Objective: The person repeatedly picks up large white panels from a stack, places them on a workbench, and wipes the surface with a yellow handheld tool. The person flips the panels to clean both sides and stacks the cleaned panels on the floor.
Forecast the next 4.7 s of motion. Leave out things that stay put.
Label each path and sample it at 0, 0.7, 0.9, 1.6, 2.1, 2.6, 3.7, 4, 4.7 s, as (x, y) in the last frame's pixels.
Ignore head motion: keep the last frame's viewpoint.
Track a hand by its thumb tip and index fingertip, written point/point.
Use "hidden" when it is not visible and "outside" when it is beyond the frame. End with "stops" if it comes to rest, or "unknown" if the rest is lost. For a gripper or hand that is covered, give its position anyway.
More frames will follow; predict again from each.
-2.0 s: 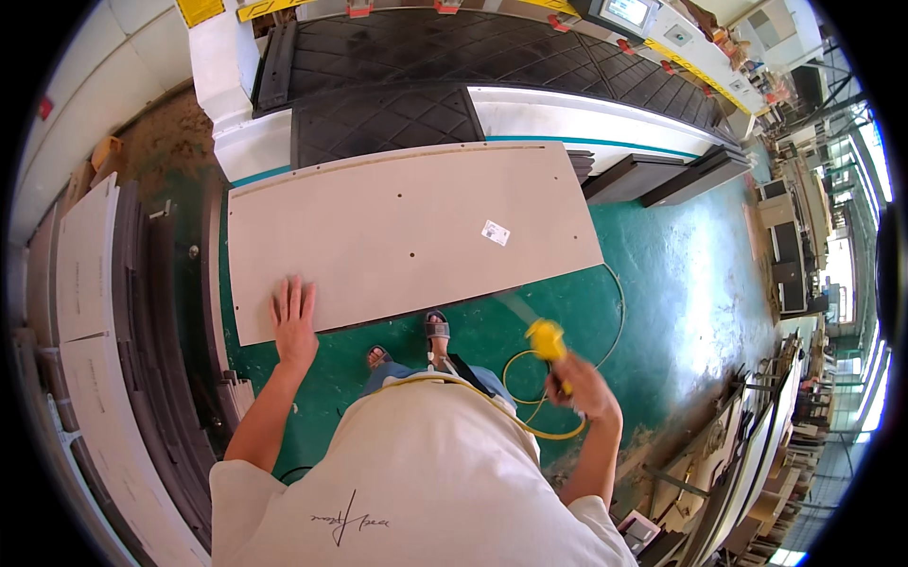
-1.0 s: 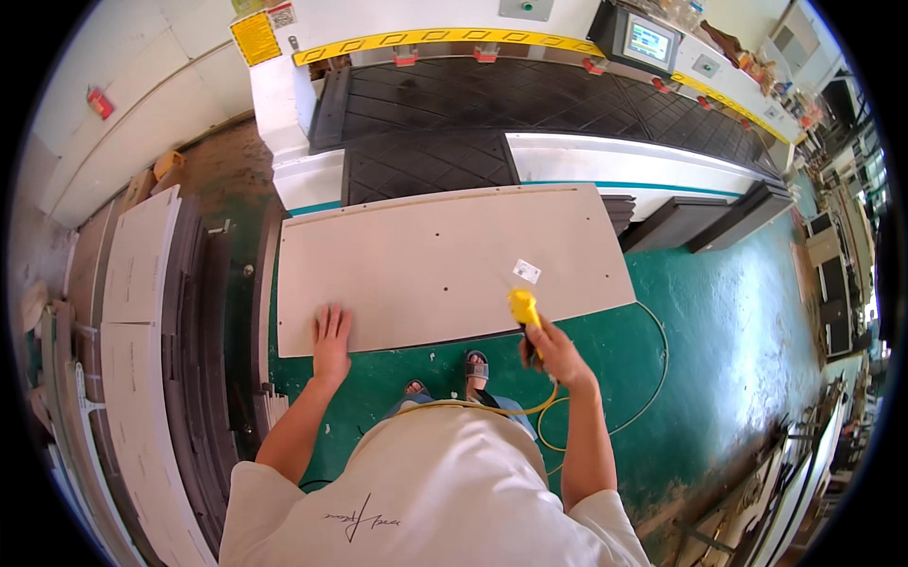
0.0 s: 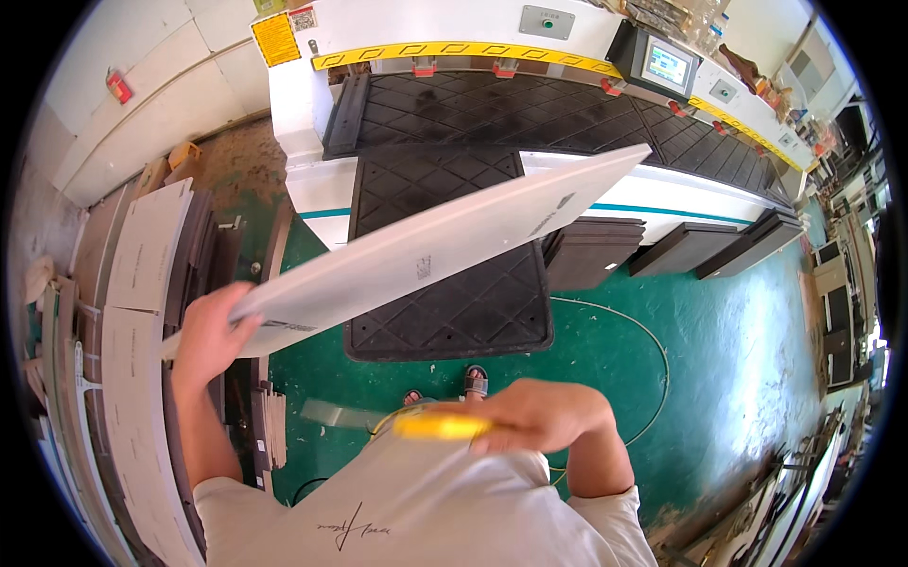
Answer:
long white panel with drilled holes and sticker: (423, 252) (420, 226) (395, 234) (463, 304) (569, 310) (720, 374) (814, 309) (809, 344) (812, 281)
yellow air blow gun with hose: (433, 425) (590, 346) (591, 300) (642, 219) (708, 337) (720, 459) (745, 431) hidden hidden
left hand: (258, 318)/(250, 296) (312, 247)/(291, 230) (267, 294)/(246, 273) (216, 388)/(227, 366) (294, 219)/(325, 218) (606, 134)/(618, 174) (854, 284)/(856, 280) (842, 322)/(842, 321) (824, 280)/(824, 278)
right hand: (475, 444)/(436, 398) (608, 369)/(580, 359) (592, 321)/(581, 317) (625, 212)/(610, 211) (698, 322)/(689, 325) (715, 452)/(717, 446) (750, 424)/(749, 415) (777, 361)/(777, 356) (803, 307)/(801, 303)

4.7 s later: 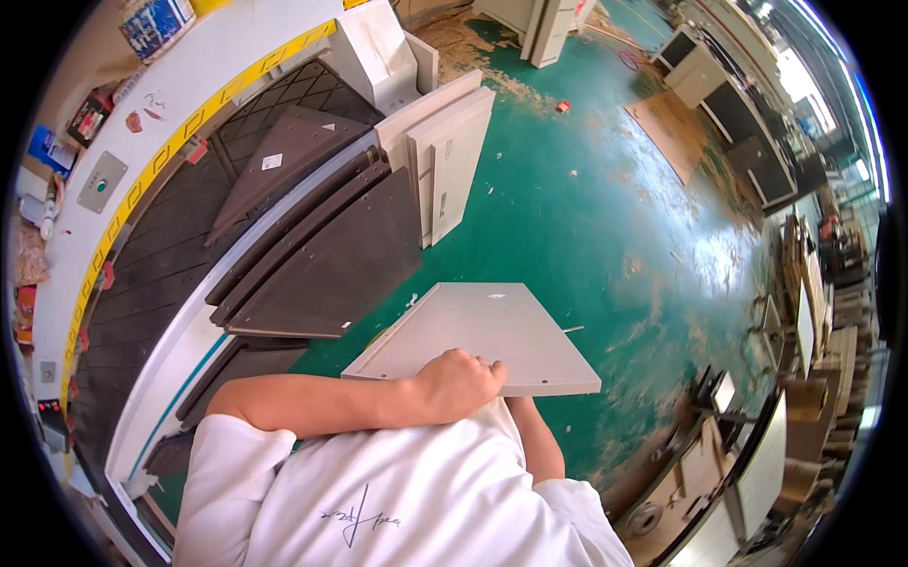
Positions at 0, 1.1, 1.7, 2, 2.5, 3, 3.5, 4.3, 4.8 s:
long white panel with drilled holes and sticker: (482, 337) (481, 188) (471, 178) (476, 185) (419, 204) (419, 204) (419, 204) hidden hidden
yellow air blow gun with hose: hidden hidden hidden (510, 179) (448, 202) (202, 303) (137, 417) (117, 500) (134, 544)
left hand: (476, 385)/(480, 377) (504, 190)/(501, 185) (504, 167)/(495, 159) (499, 240)/(496, 232) (371, 468)/(365, 466) (293, 509)/(291, 504) outside outside outside
right hand: (539, 341)/(527, 337) (511, 190)/(500, 192) (495, 180)/(483, 182) (491, 175)/(478, 178) (417, 234)/(408, 226) (207, 307)/(205, 317) (145, 423)/(147, 422) (124, 507)/(124, 503) (142, 550)/(142, 547)

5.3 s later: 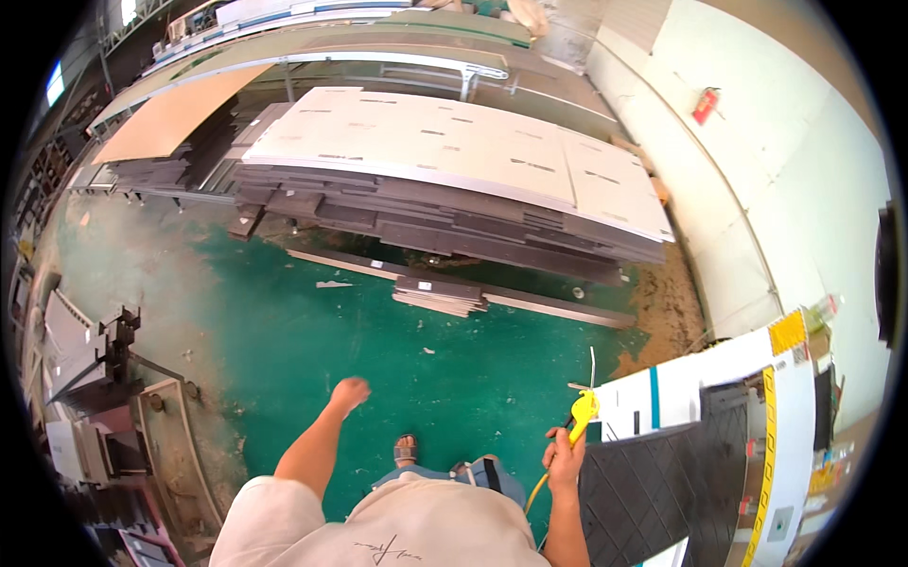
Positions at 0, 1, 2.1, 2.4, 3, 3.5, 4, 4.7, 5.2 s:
yellow air blow gun with hose: (583, 411) (630, 254) (654, 315) (675, 308) (686, 371) (565, 541) outside outside outside
square white panel with printed film: (613, 184) (613, 184) (614, 234) (625, 238) (641, 295) (591, 416) (575, 476) (608, 511) (612, 511)
left hand: (363, 386)/(367, 389) (564, 224)/(561, 231) (567, 237)/(564, 246) (574, 193)/(576, 203) (579, 225)/(585, 233) (548, 317)/(560, 328) (519, 403)/(513, 413) (540, 513)/(522, 517) (576, 496)/(595, 481)
right hand: (562, 431)/(569, 417) (623, 262)/(621, 263) (647, 309)/(642, 311) (667, 298)/(664, 303) (678, 354)/(676, 356) (578, 526)/(557, 528) outside outside outside

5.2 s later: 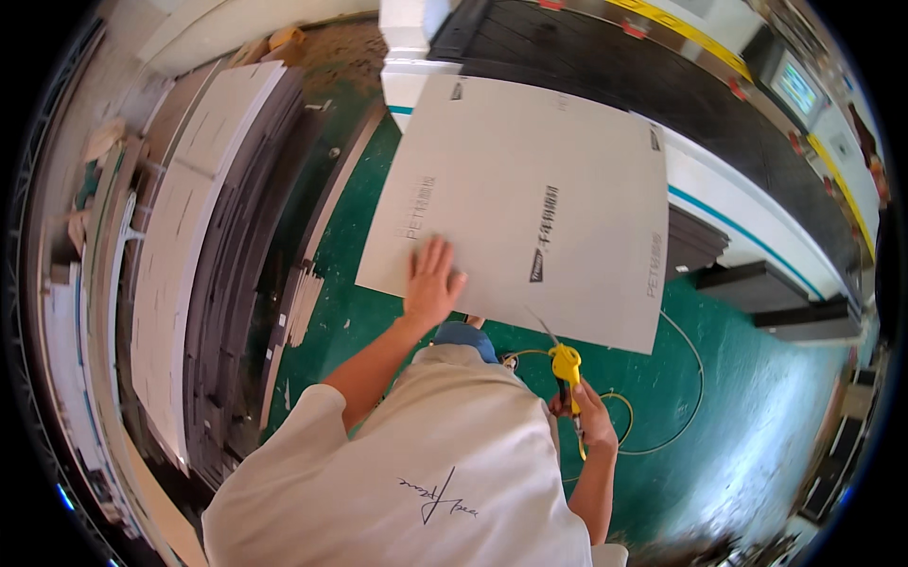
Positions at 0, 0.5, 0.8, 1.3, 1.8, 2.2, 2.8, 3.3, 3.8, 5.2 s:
yellow air blow gun with hose: (566, 364) (521, 196) (553, 156) (588, 213) (603, 326) (634, 421) (617, 424) (609, 402) (649, 339) (650, 372)
square white panel with printed film: (525, 213) (527, 207) (534, 206) (540, 215) (540, 215) (540, 215) (523, 197) (523, 191) (532, 184) (533, 194)
left hand: (455, 273)/(446, 245) (405, 216)/(384, 197) (443, 136)/(417, 117) (567, 120)/(559, 95) (640, 176)/(649, 158) (619, 337)/(647, 324) (479, 303)/(519, 281) (474, 297)/(517, 271) (480, 289)/(526, 259) (481, 293)/(525, 268)
right hand: (571, 385)/(557, 378) (522, 217)/(512, 217) (546, 170)/(535, 174) (617, 219)/(605, 227) (623, 342)/(608, 338) (624, 436)/(613, 427) (618, 442)/(598, 440) (613, 418)/(595, 413) (659, 334)/(639, 333) (650, 394)/(632, 385)

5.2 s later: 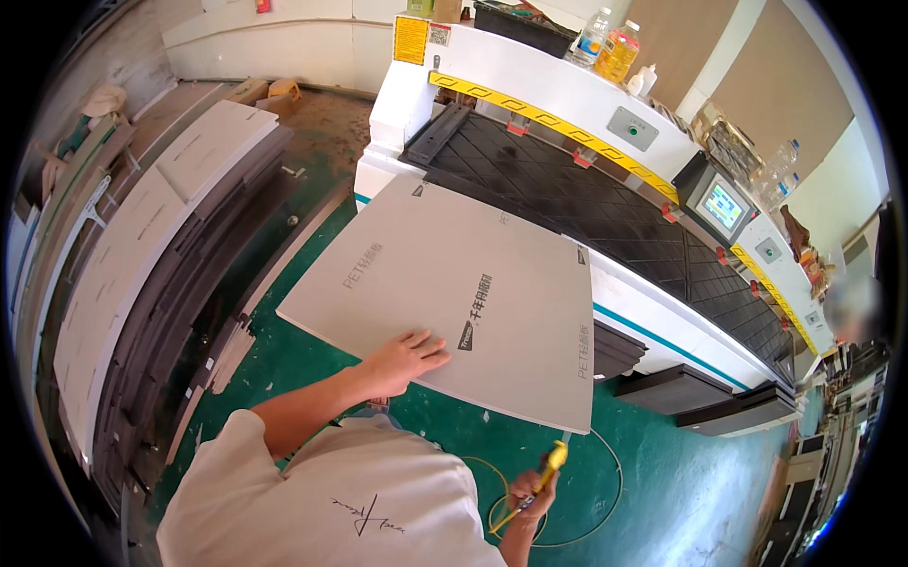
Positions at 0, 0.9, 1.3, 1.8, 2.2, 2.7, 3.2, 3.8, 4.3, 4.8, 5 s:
yellow air blow gun with hose: (556, 456) (522, 494) (534, 478) (575, 480) (508, 258) (410, 226) (286, 316) (317, 367) (269, 313) (323, 281) (317, 284)
square white panel with printed film: (461, 295) (461, 295) (461, 295) (461, 295) (461, 295) (461, 295) (461, 295) (461, 295) (461, 295) (461, 295) (485, 305)
small dark scraper blade: hidden hidden hidden hidden hidden hidden hidden hidden (687, 129) (606, 223) (597, 234)
left hand: (406, 371)/(446, 355) (406, 377)/(443, 360) (408, 381)/(442, 364) (415, 385)/(437, 370) (421, 380)/(437, 368) (363, 330)/(376, 309) (296, 326)/(290, 329) (339, 364)/(328, 364) (284, 324)/(283, 330) (334, 277)/(322, 295) (331, 279)/(318, 296)
right hand: (556, 475)/(539, 467) (529, 504)/(508, 499) (530, 490)/(508, 481) (570, 482)/(557, 472) (503, 265)/(493, 274) (393, 234)/(390, 242) (606, 183)/(602, 186) (665, 141)/(675, 121) (688, 130)/(690, 122) (613, 212)/(615, 211) (597, 238)/(599, 236)

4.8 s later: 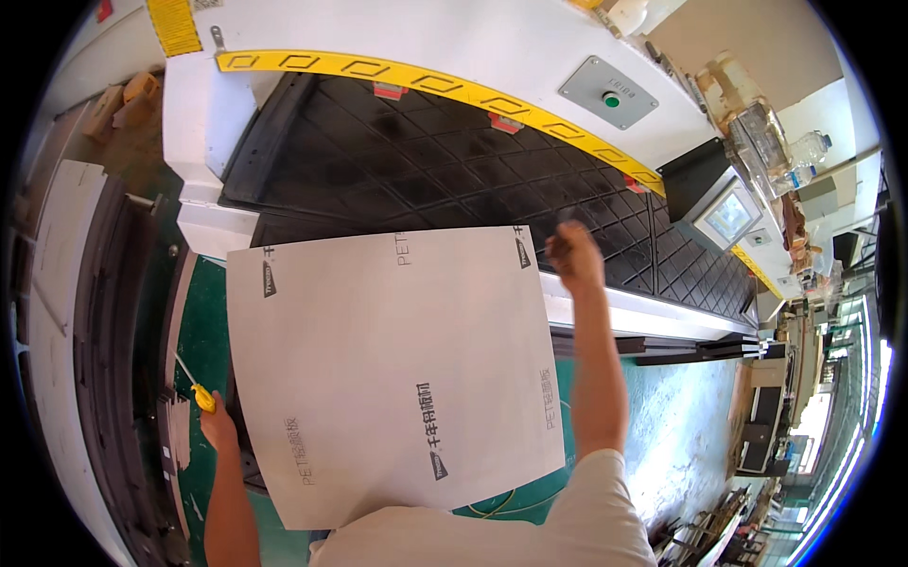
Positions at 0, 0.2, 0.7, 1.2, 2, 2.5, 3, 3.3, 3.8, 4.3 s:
yellow air blow gun with hose: (204, 400) (201, 409) (215, 428) (213, 427) (206, 427) (211, 426) (215, 424) (213, 425) (215, 423) (220, 419)
small dark scraper blade: (550, 244) (533, 231) (531, 229) (470, 238) (495, 220) (528, 226) (525, 219) (486, 217) (519, 216) hidden
left hand: (212, 393)/(213, 410) (210, 399)/(209, 417) (230, 417)/(214, 406) (227, 418)/(214, 414) (220, 418)/(211, 417) (226, 416)/(213, 417) (230, 415)/(217, 416) (228, 416)/(216, 416) (230, 414)/(218, 415) (237, 410)/(224, 417)
right hand: (562, 225)/(564, 221) (533, 238)/(535, 231) (529, 225)/(536, 221) (466, 233)/(466, 233) (508, 219)/(510, 217) (533, 217)/(537, 217) (526, 216)/(530, 213) (486, 218)/(486, 219) (514, 216)/(513, 213) (447, 213)/(450, 210)

